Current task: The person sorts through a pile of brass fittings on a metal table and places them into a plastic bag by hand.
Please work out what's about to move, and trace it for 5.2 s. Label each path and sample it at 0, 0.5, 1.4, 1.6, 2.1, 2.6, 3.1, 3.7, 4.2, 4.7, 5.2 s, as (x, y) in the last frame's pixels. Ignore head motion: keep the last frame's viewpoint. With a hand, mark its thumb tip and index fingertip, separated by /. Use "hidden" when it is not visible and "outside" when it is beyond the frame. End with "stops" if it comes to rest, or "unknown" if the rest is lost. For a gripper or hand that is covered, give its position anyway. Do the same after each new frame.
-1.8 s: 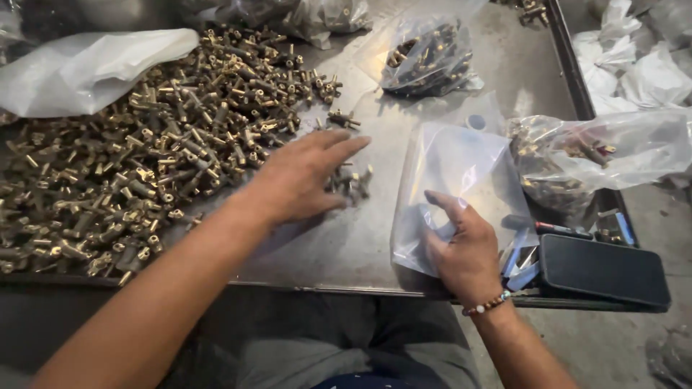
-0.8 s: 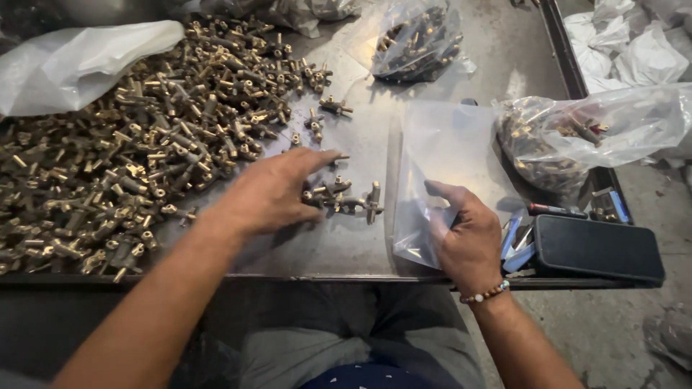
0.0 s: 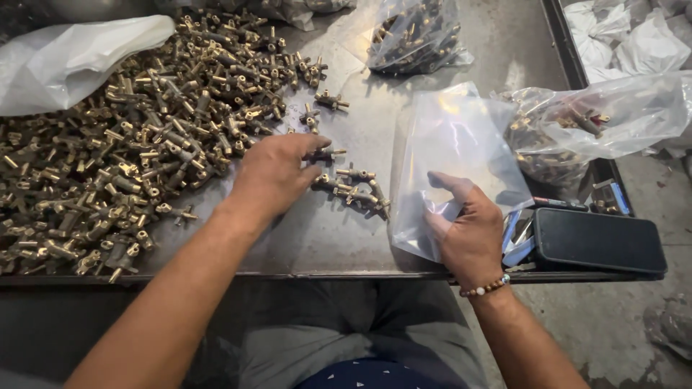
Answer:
clear plastic bag: (454, 168) (476, 159) (412, 150) (419, 148) (396, 163) (419, 169) stops
handful of brass fittings: (351, 188) (374, 193) (369, 144) (377, 171) (383, 191) hidden hidden hidden hidden hidden hidden
brass fitting: hidden (242, 204) (242, 204) (242, 204) (242, 204) (266, 200) (294, 201) (294, 201) (294, 201) (294, 201) hidden
brass fitting: (285, 144) (285, 144) (285, 144) (285, 144) (285, 144) (285, 144) (286, 152) (286, 168) (321, 199) (321, 199) hidden
brass fitting: (310, 118) (310, 118) (310, 118) (310, 118) (310, 118) (310, 118) (310, 118) (310, 118) (310, 118) (318, 134) hidden
left hand: (321, 168)/(324, 141) (397, 216)/(377, 175) (386, 149)/(378, 134) (375, 179)/(372, 144) (347, 154)/(350, 146) (269, 217)/(269, 192) (281, 128)/(294, 113) (271, 165)/(269, 149) (298, 148)/(306, 129) (304, 151)/(325, 123) (332, 239)/(339, 176)
right hand: (425, 204)/(433, 175) (448, 201)/(442, 171) (358, 207)/(376, 163) (383, 204)/(396, 146) (425, 186)/(437, 119) (421, 232)/(449, 171) (420, 231)/(444, 173) stops

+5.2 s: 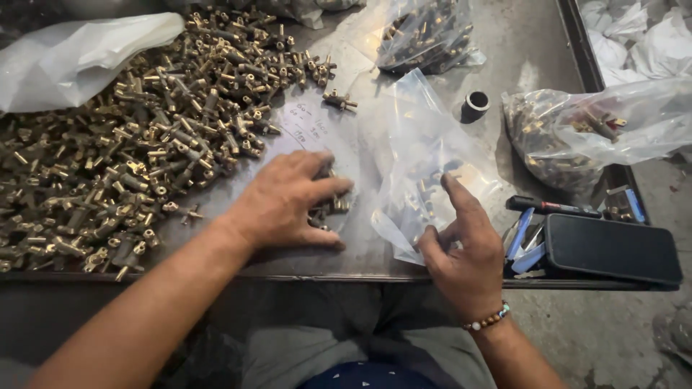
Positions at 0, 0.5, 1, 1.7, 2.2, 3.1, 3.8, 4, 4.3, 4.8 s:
clear plastic bag: (430, 168) (402, 172) (409, 171) (398, 171) (417, 158) (428, 171) stops
handful of brass fittings: (329, 201) (314, 211) (334, 200) (279, 173) hidden hidden hidden hidden hidden hidden
handful of brass fittings: hidden hidden hidden hidden hidden (258, 186) (285, 205) (291, 209) (313, 213) (314, 210)
left hand: (339, 240)/(347, 176) (327, 225)/(323, 199) (355, 238)/(356, 207) (306, 145)/(303, 130) (336, 146)/(348, 123) (223, 181)/(234, 163) (250, 208)/(260, 185) (270, 215)/(277, 189) (272, 205)/(285, 175) (282, 241)/(289, 190)
right hand: (429, 231)/(451, 176) (413, 213)/(433, 146) (421, 210)/(440, 142) (408, 207)/(425, 140) (446, 182)/(470, 103) (432, 221)/(467, 163) stops

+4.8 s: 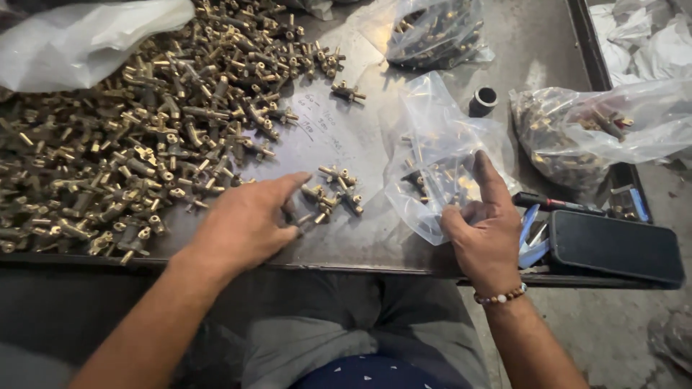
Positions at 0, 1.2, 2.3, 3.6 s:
handful of brass fittings: (328, 197) (352, 191) hidden hidden
handful of brass fittings: hidden hidden (252, 161) (334, 214)
left hand: (296, 226)/(304, 176) (365, 217)/(360, 178) (245, 180)/(261, 121) (314, 236)/(320, 180)
right hand: (448, 209)/(483, 154) (456, 196)/(497, 131) (455, 213)/(501, 146) (444, 215)/(485, 156)

